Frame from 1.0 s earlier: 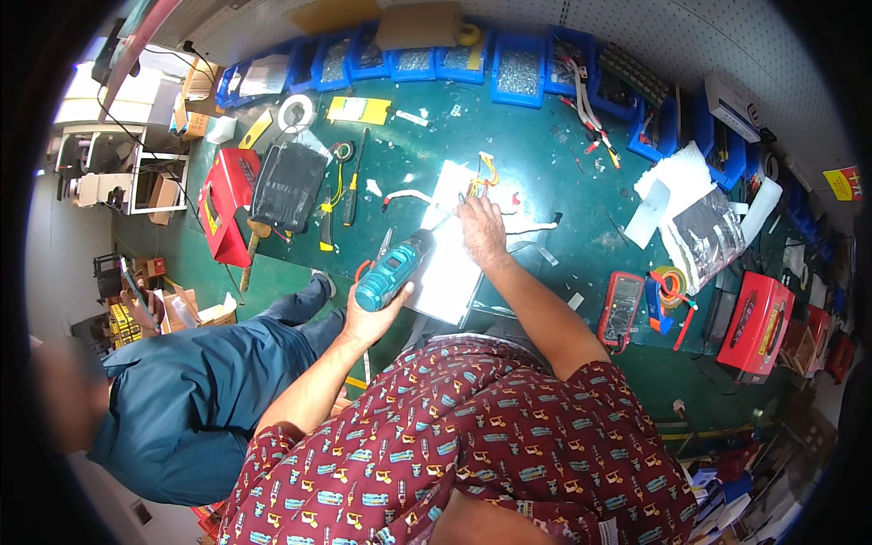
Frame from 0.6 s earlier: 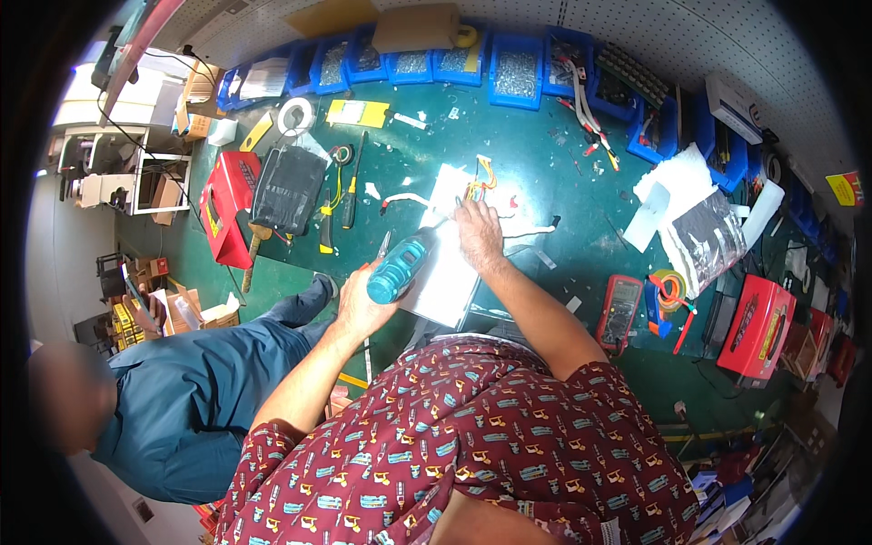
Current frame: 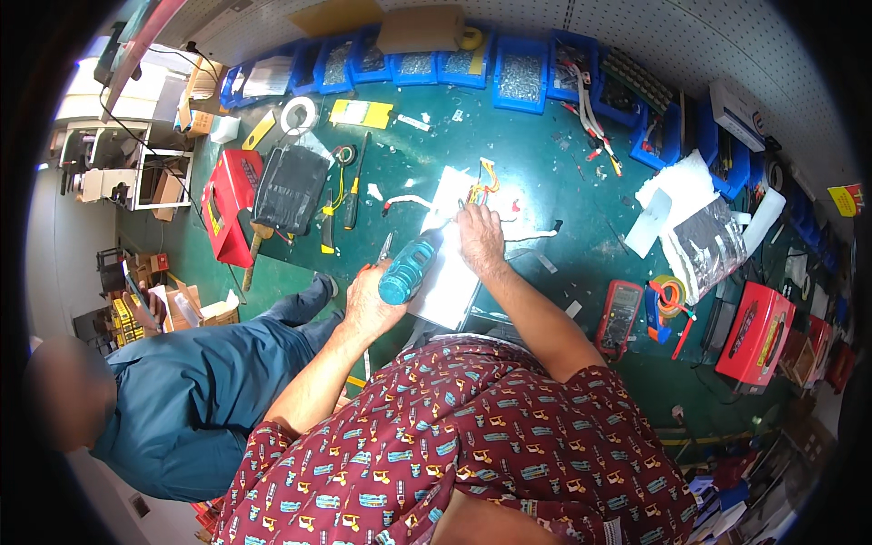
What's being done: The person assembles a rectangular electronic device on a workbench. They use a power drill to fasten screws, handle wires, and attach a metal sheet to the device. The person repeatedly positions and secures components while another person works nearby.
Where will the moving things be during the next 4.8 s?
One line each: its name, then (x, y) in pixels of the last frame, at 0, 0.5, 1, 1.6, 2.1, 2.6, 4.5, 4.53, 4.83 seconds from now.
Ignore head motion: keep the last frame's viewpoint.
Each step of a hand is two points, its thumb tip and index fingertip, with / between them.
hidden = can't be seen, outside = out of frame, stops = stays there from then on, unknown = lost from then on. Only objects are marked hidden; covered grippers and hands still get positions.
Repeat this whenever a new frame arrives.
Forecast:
teal cordless drill: (407, 268) (413, 270) (416, 270) (405, 268) (392, 276) (411, 264) (390, 263) (389, 260) (369, 246)
left hand: (412, 287)/(399, 270) (415, 290)/(402, 269) (420, 289)/(407, 276) (429, 284)/(423, 262) (421, 286)/(415, 263) (423, 286)/(412, 268) (376, 281)/(369, 258) (375, 280)/(371, 255) (358, 261)/(358, 232)
right hand: (457, 225)/(461, 220) (457, 226)/(462, 221) (457, 224)/(462, 221) (459, 227)/(462, 220) (462, 227)/(462, 218) (459, 225)/(463, 218) (503, 281)/(507, 270) (501, 285)/(508, 274) (483, 292)/(498, 283)

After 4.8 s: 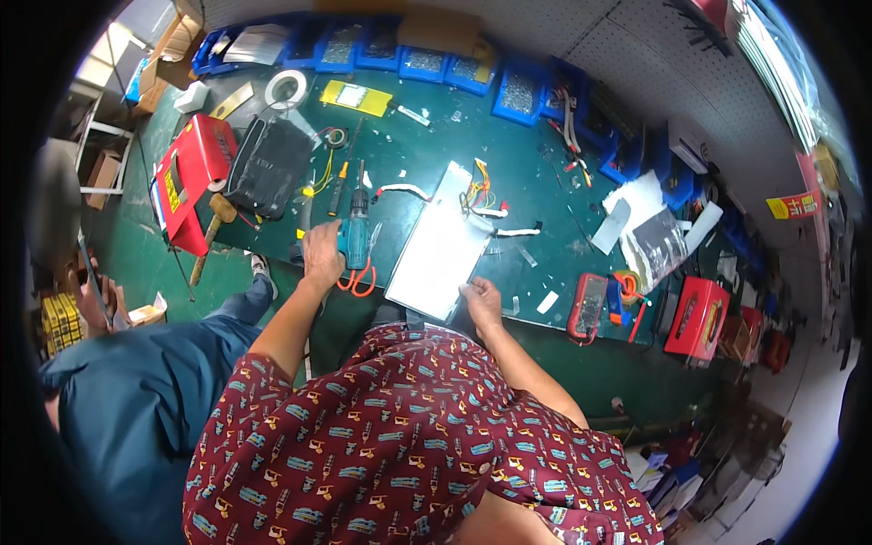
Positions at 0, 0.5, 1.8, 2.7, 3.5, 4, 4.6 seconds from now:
small gray sheet: (454, 181) (454, 181) (455, 183) (448, 194) (448, 192) (453, 189) (454, 221)
white backing paper strip: hidden hidden hidden hidden (452, 191) (483, 173) hidden
left hand: (335, 252)/(340, 219) (421, 262)/(404, 242) (444, 189)/(450, 185) (446, 202)/(451, 196) (447, 204)/(453, 196) (438, 202)/(447, 188) (436, 228)/(445, 219)
right hand: (461, 287)/(472, 279) (462, 283)/(467, 280) (468, 201)/(466, 193) (448, 192)/(450, 188) (458, 184)/(458, 192) (490, 171)/(486, 170) (463, 241)/(461, 237)

